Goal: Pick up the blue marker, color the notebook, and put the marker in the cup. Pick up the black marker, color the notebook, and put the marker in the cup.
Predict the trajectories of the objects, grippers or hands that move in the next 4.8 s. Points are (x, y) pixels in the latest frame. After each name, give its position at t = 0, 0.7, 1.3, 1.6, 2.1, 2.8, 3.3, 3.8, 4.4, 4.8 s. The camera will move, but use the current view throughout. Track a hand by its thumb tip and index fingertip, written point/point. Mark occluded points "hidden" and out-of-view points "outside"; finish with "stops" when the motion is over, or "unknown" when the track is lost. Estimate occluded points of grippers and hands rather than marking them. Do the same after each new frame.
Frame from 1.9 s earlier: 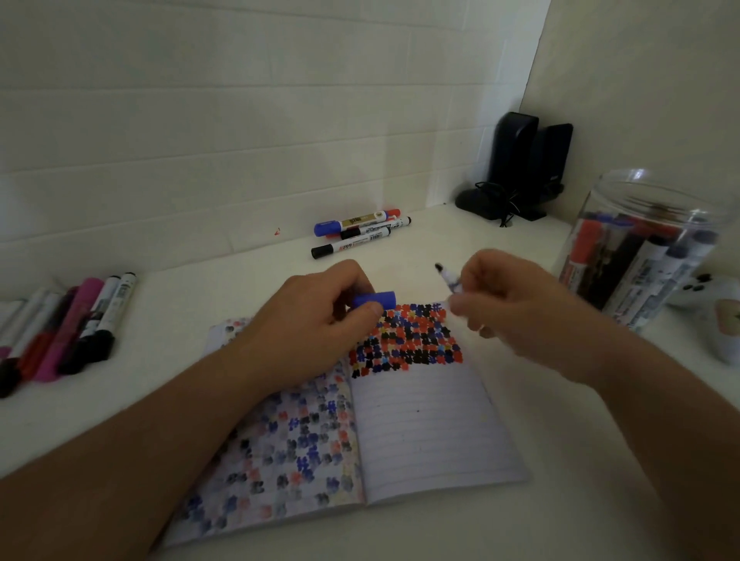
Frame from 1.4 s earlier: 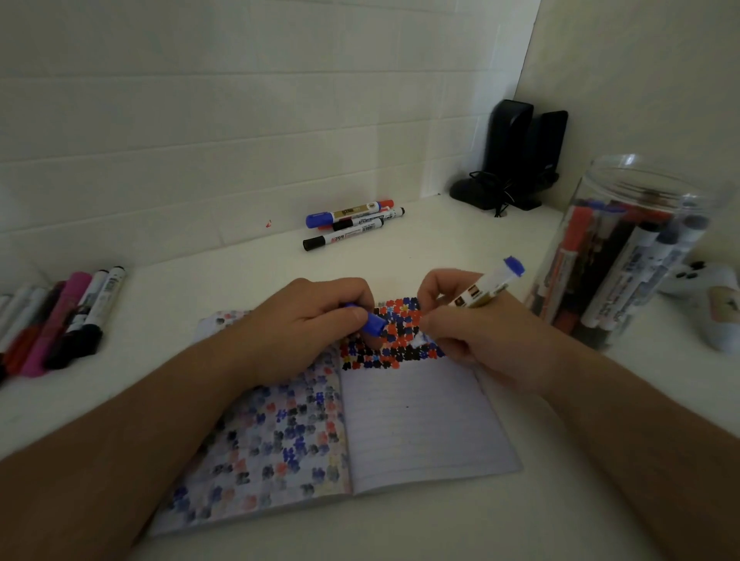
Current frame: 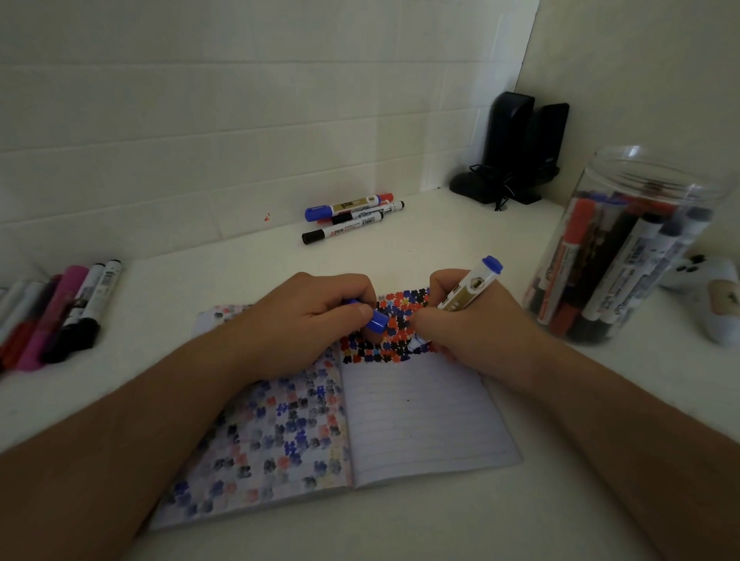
blue marker with gold label: (462, 295) (458, 297) (483, 272) (427, 284) (422, 286) (417, 330) (414, 321) outside (619, 217) (579, 260)
left hand: (372, 306)/(375, 326) (374, 307)/(379, 331) (367, 282)/(373, 314) (363, 267)/(385, 281) (357, 279)/(378, 268) (386, 320)/(380, 330) (375, 296)/(383, 322) (350, 265)/(386, 298) (352, 273)/(385, 305) (353, 272)/(386, 304)
right hand: (415, 317)/(442, 318) (415, 325)/(444, 324) (410, 276)/(436, 285) (427, 277)/(394, 269) (422, 295)/(401, 272) (358, 359)/(437, 337) (362, 331)/(427, 328) outside (629, 148)/(648, 138) (602, 163)/(638, 196)

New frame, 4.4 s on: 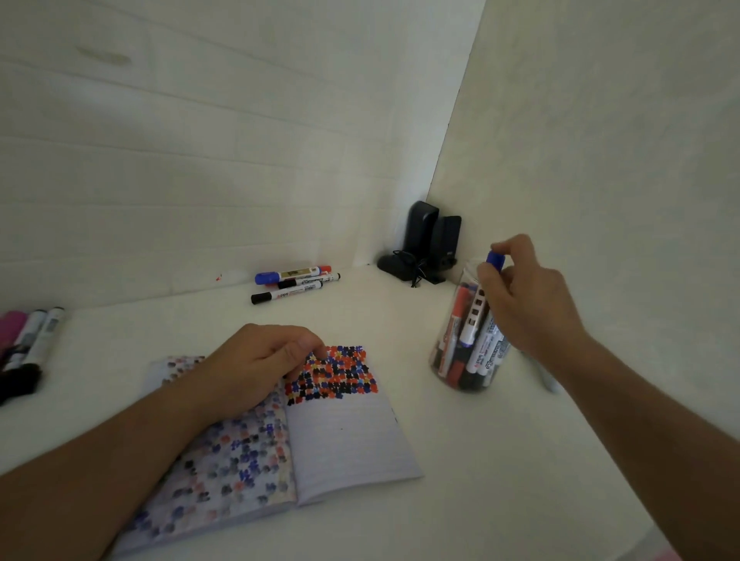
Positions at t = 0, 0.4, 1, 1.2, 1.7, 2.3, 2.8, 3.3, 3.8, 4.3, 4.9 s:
blue marker with gold label: (479, 303) (460, 329) stops
slim black marker with white barrel: (287, 291) (287, 291) (287, 291) (287, 291) (290, 306) (315, 342) (350, 357) (411, 337) (392, 348) stops
left hand: (308, 330)/(328, 356) (310, 330)/(329, 356) (322, 339)/(330, 360) (314, 340)/(317, 348) (300, 319)/(284, 342) (315, 329)/(300, 355) (321, 347)/(328, 354) (325, 387)/(332, 375) stops
right hand: (481, 263)/(491, 258) (469, 269)/(490, 291) (464, 271)/(463, 252) (352, 307)/(345, 286) (275, 310)/(271, 283) (310, 344)/(314, 350) (326, 366)/(352, 347) (364, 344)/(374, 359) (355, 369)/(374, 373) stops

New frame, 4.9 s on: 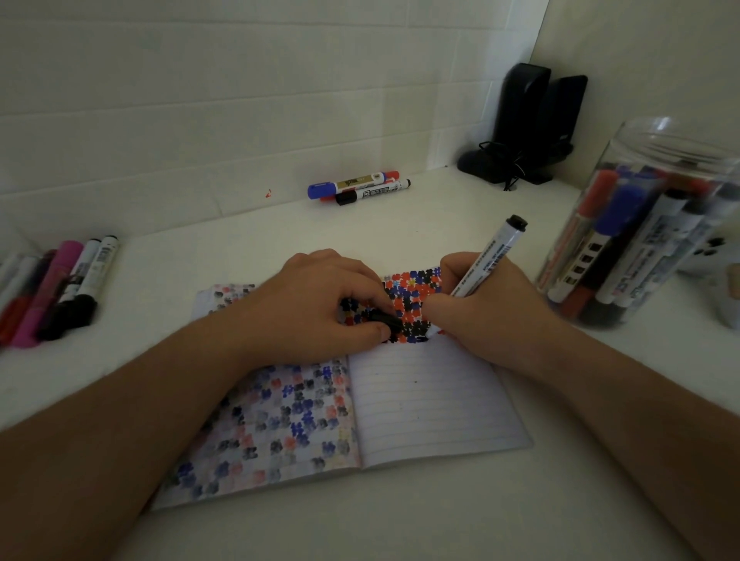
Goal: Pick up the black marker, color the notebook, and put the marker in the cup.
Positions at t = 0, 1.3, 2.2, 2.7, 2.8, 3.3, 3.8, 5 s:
slim black marker with white barrel: (480, 271) (501, 259) (425, 254) (420, 296) (425, 300) (424, 308) (438, 238) (619, 246)
left hand: (392, 324)/(404, 310) (378, 276)/(398, 274) (351, 252)/(378, 234) (378, 299)/(382, 292) (375, 289)/(396, 289) (377, 295)/(404, 291) (380, 288)/(395, 277) (376, 300)/(391, 290)
right hand: (429, 300)/(459, 303) (430, 261)/(448, 273) (443, 260)/(438, 242) (375, 329)/(421, 312) (372, 326)/(439, 316) (386, 308)/(453, 318) (414, 237)/(404, 241) (636, 154)/(671, 192)

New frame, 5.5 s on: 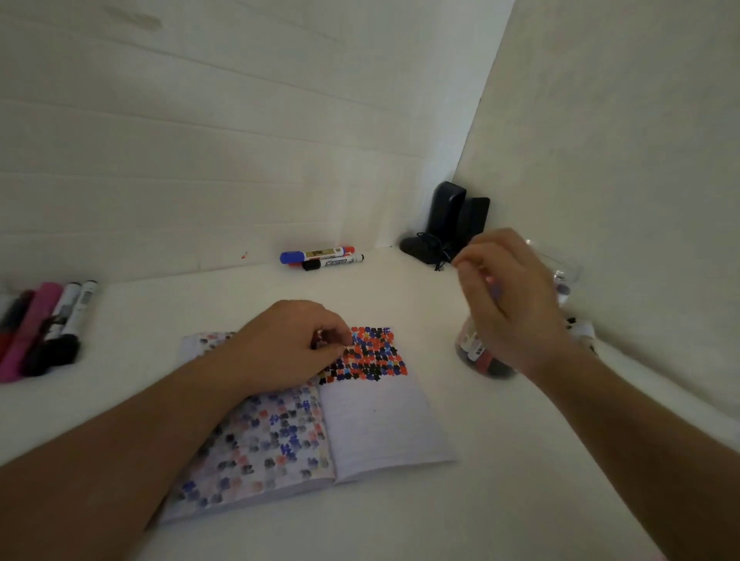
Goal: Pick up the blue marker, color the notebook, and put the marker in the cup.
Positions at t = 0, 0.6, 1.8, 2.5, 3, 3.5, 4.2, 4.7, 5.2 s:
blue marker with gold label: (313, 253) (308, 255) (369, 348) (441, 316) (428, 334) (422, 334) (426, 333) (428, 332) (444, 322)
left hand: (344, 344)/(354, 340) (350, 349)/(353, 342) (360, 347)/(354, 345) (362, 374)/(356, 363) (360, 378)/(358, 366) (361, 378)/(358, 366) (360, 378)/(358, 366) (360, 377)/(358, 365) (363, 343)/(361, 340)
right hand: (470, 261)/(460, 267) (313, 258)/(308, 240) (353, 351)/(353, 344) (417, 326)/(405, 312) (386, 347)/(406, 352) (386, 348)/(408, 352) (389, 347)/(414, 349) (389, 346)/(410, 348) (394, 321)/(412, 331)

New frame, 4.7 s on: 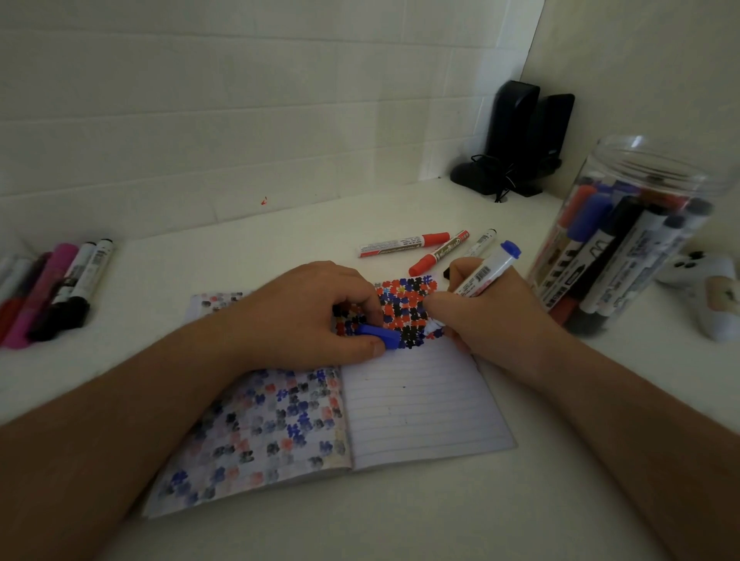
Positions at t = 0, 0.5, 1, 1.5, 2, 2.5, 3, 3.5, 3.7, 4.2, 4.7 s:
blue marker with gold label: (479, 281) (500, 267) (445, 283) (424, 288) (416, 290) (422, 303) (419, 306) (703, 1) (734, 61) (671, 132) (566, 244)
left hand: (386, 341)/(386, 325) (388, 299)/(390, 294) (386, 285)/(389, 278) (356, 276)/(379, 256) (367, 291)/(368, 283) (371, 299)/(389, 300) (380, 298)/(401, 297) (383, 305)/(400, 299) (383, 306)/(400, 304) (379, 304)/(394, 303) (379, 307)/(393, 304)
right hand: (427, 300)/(454, 302) (431, 268)/(456, 281) (428, 270)/(411, 273) (420, 296)/(406, 250) (374, 314)/(394, 281) (369, 311)/(442, 322) (373, 312)/(417, 313) (662, 28)/outside (722, 50)/outside (649, 120)/(682, 101) (624, 139)/(612, 148)

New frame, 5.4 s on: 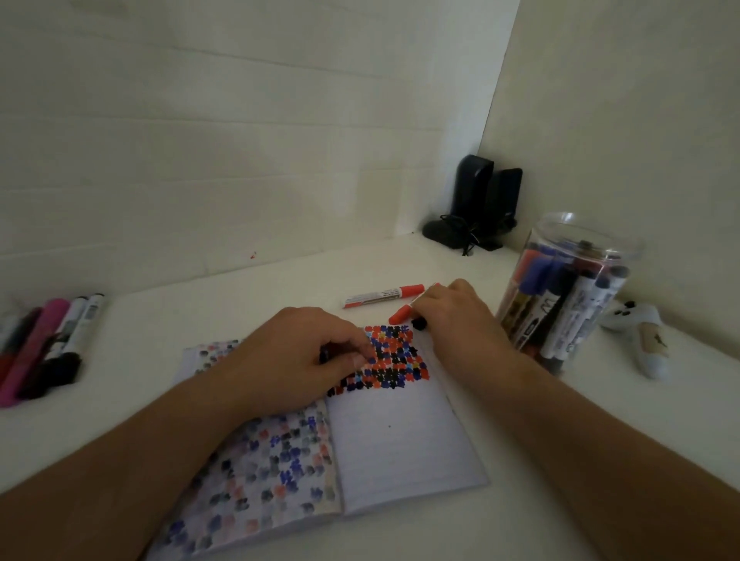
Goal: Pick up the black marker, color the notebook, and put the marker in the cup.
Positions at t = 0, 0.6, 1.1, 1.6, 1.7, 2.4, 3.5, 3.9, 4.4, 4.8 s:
black marker with white barrel: (424, 318) (385, 335) (373, 343) (397, 340) (415, 322) (505, 330) (467, 338) (466, 338) (467, 338) (477, 336)
left hand: (364, 353)/(377, 350) (360, 321)/(364, 334) (360, 338)/(363, 335) (356, 337)/(358, 333) (353, 333)/(350, 332) (367, 385)/(377, 367) (367, 386)/(374, 372) (366, 386)/(375, 373) (369, 383)/(376, 373) (373, 349)/(389, 337)
right hand: (411, 333)/(396, 306) (368, 337)/(364, 332) (358, 349)/(361, 348) (363, 355)/(390, 331) (390, 339)/(413, 329) (424, 343)/(448, 344) (416, 354)/(446, 359) (416, 354)/(444, 359) (418, 355)/(449, 359) (418, 327)/(440, 341)

